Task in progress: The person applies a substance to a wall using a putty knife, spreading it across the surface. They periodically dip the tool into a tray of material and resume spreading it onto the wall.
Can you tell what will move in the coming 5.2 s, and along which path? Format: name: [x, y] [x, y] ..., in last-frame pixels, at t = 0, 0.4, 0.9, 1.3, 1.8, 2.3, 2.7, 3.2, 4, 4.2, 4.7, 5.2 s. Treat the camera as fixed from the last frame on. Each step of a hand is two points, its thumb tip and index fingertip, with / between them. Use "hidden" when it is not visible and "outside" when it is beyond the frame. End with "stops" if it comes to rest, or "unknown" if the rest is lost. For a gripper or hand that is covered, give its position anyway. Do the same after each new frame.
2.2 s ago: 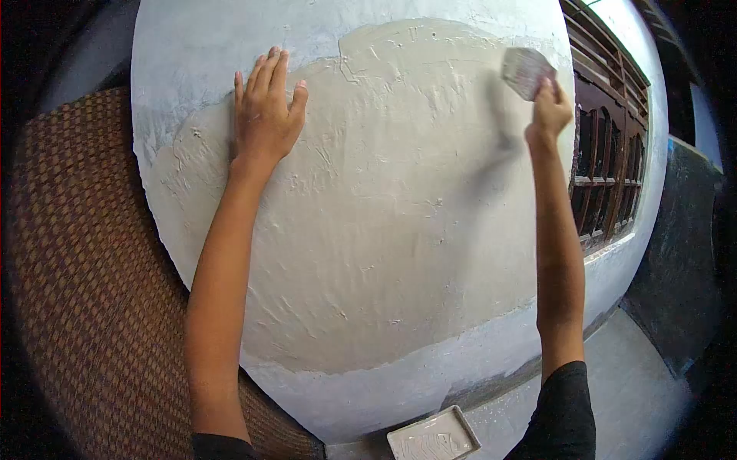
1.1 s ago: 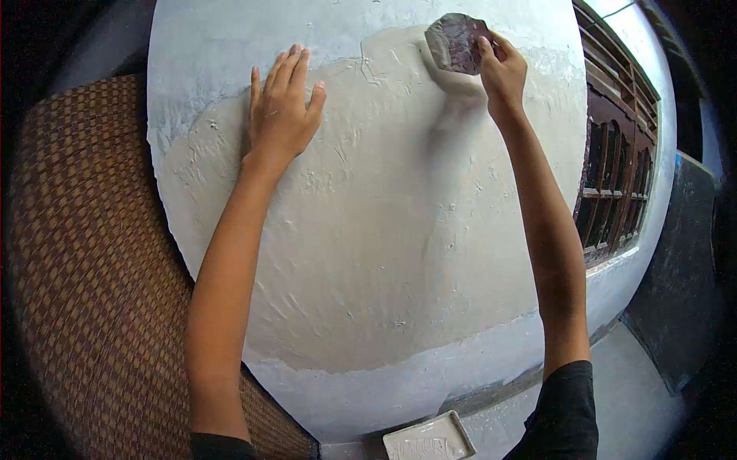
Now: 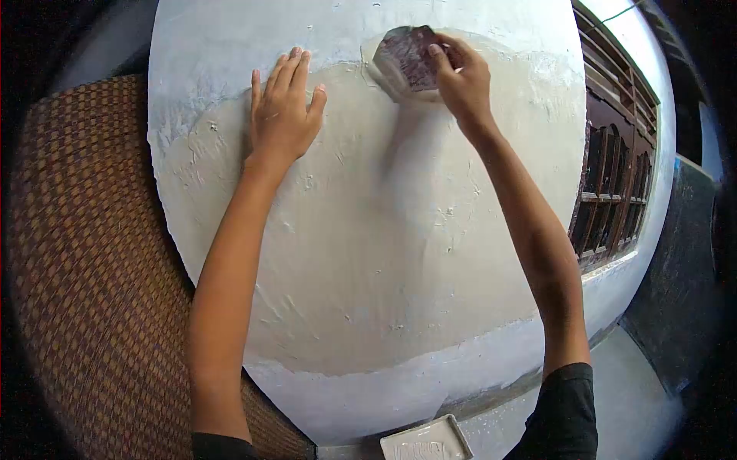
reddish putty scraper: [409, 59] [531, 88] [492, 80] [478, 82] [422, 45] [455, 44] [414, 60] [412, 75] [429, 85] [525, 96] [404, 90] [527, 103]
right hand: [434, 48]/[434, 35] [544, 91]/[547, 89] [511, 79]/[514, 72] [501, 78]/[502, 71] [446, 38]/[448, 27] [477, 43]/[481, 39] [439, 50]/[440, 39] [439, 69]/[440, 58] [452, 77]/[455, 65] [541, 99]/[544, 94] [423, 84]/[426, 70] [544, 109]/[548, 104]

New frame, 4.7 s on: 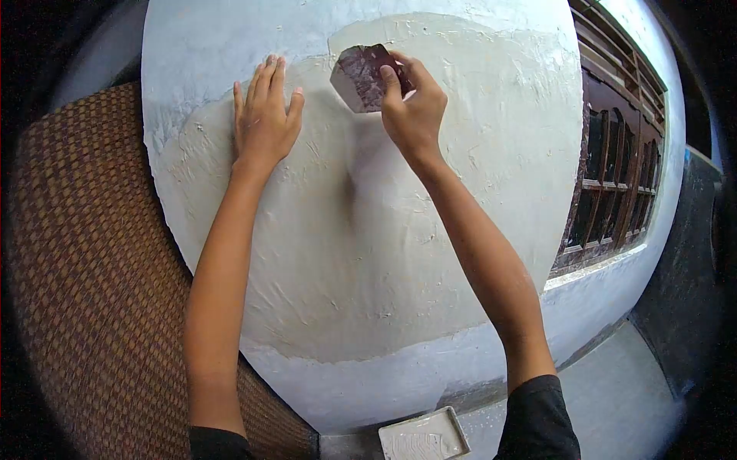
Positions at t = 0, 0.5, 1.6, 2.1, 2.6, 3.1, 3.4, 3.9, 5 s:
reddish putty scraper: [367, 78] [511, 83] [468, 175] [405, 312] [415, 399] [428, 442] [409, 430] [392, 450] [403, 458]
left hand: [297, 90]/[280, 57] [301, 92]/[282, 58] [326, 202]/[310, 165] [310, 328]/[302, 309] [361, 415]/[354, 405] outside/[376, 459] outside unknown
right hand: [385, 70]/[389, 56] [529, 88]/[534, 83] [490, 175]/[491, 168] [421, 310]/[420, 303] [427, 395]/[423, 391] [431, 439]/[430, 438] [408, 431]/[406, 429] [401, 452]/[391, 449] [405, 452]/[400, 452]

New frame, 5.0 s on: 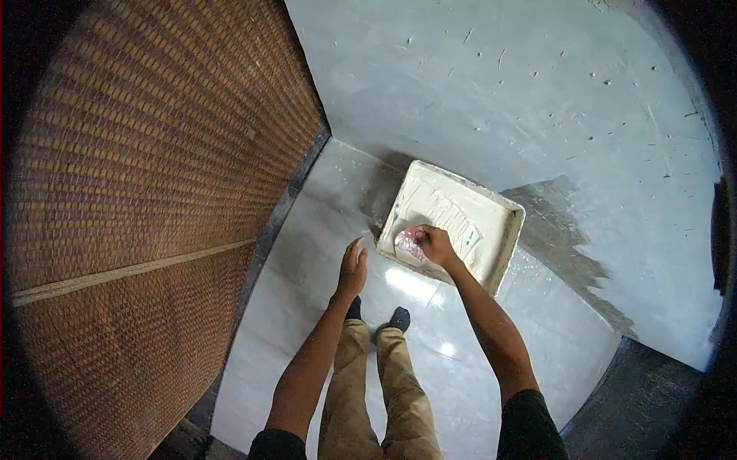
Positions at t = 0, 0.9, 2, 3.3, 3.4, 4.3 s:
reddish putty scraper: [411, 243] [516, 217] hidden hidden hidden hidden
right hand: [420, 235]/[413, 230] [533, 219]/[519, 202] unknown

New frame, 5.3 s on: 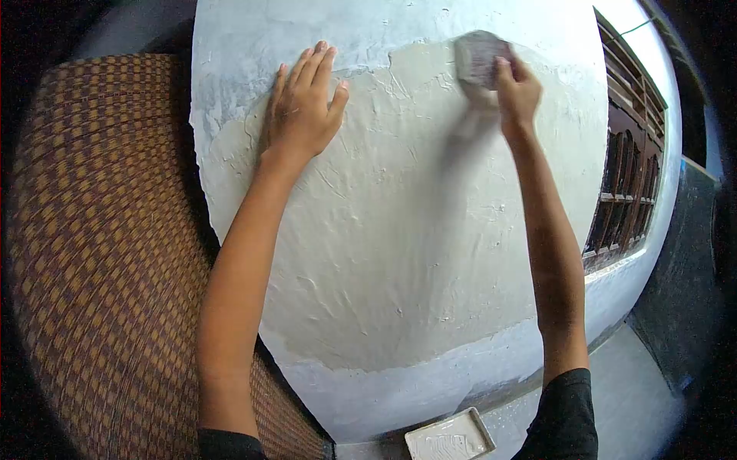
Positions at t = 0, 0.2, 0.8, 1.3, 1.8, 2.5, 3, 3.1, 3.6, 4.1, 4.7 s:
reddish putty scraper: [483, 61] [444, 72] [506, 66] [480, 80] [525, 85] [417, 54] [455, 46] [412, 51] [401, 58] [445, 42] [426, 48]
right hand: [500, 60]/[501, 50] [472, 65]/[477, 51] [515, 66]/[515, 62] [503, 78]/[505, 66] [533, 84]/[536, 79] [439, 45]/[441, 27] [473, 43]/[477, 33] [435, 42]/[438, 27] [428, 44]/[431, 29] [460, 38]/[465, 25] [451, 39]/[453, 24]

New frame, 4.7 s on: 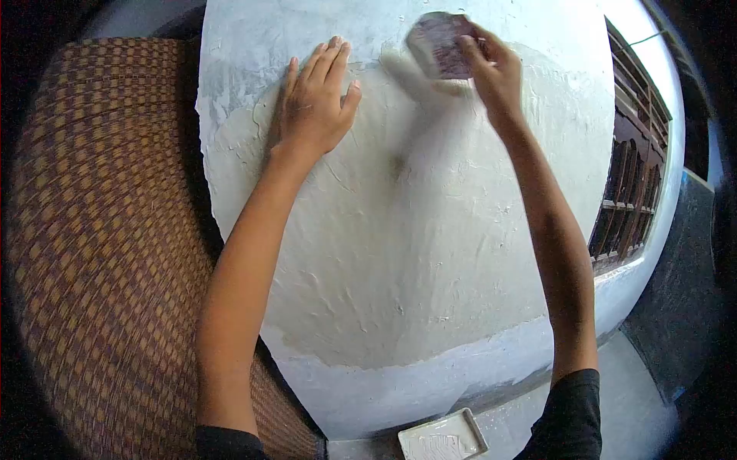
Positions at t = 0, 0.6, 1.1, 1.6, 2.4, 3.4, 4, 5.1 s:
reddish putty scraper: [441, 46] [448, 41] [448, 51] [521, 56] [538, 91] [437, 35] [482, 46] [424, 32]
right hand: [467, 39]/[469, 24] [462, 35]/[466, 25] [474, 46]/[473, 32] [538, 59]/[543, 55] [551, 90]/[556, 85] [463, 29]/[466, 20] [494, 44]/[501, 39] [446, 22]/[453, 15]

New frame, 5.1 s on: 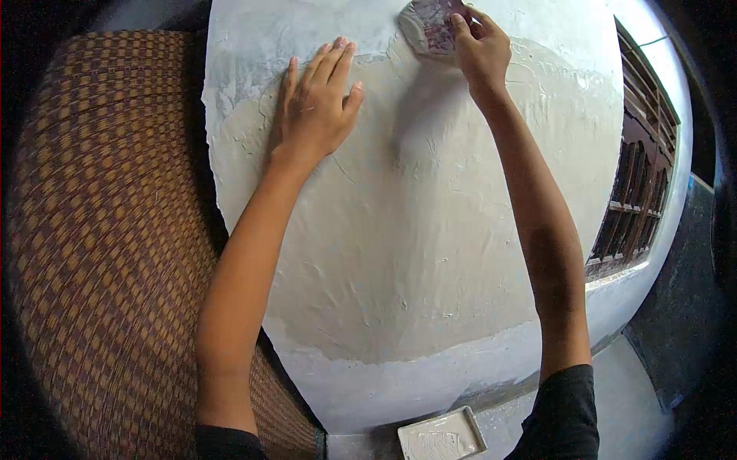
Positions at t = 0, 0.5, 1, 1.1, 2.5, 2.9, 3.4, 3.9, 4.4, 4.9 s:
reddish putty scraper: [433, 26] [469, 29] [442, 40] [484, 36] [519, 64] [550, 76] [522, 49] [519, 70] [497, 41] [473, 23]
right hand: [456, 17]/[462, 10] [485, 26]/[492, 20] [472, 35]/[479, 26] [497, 34]/[503, 28] [544, 69]/[547, 61] [565, 80]/[569, 77] [542, 55]/[548, 52] [540, 72]/[546, 65] [522, 43]/[524, 35] [491, 20]/[499, 16]

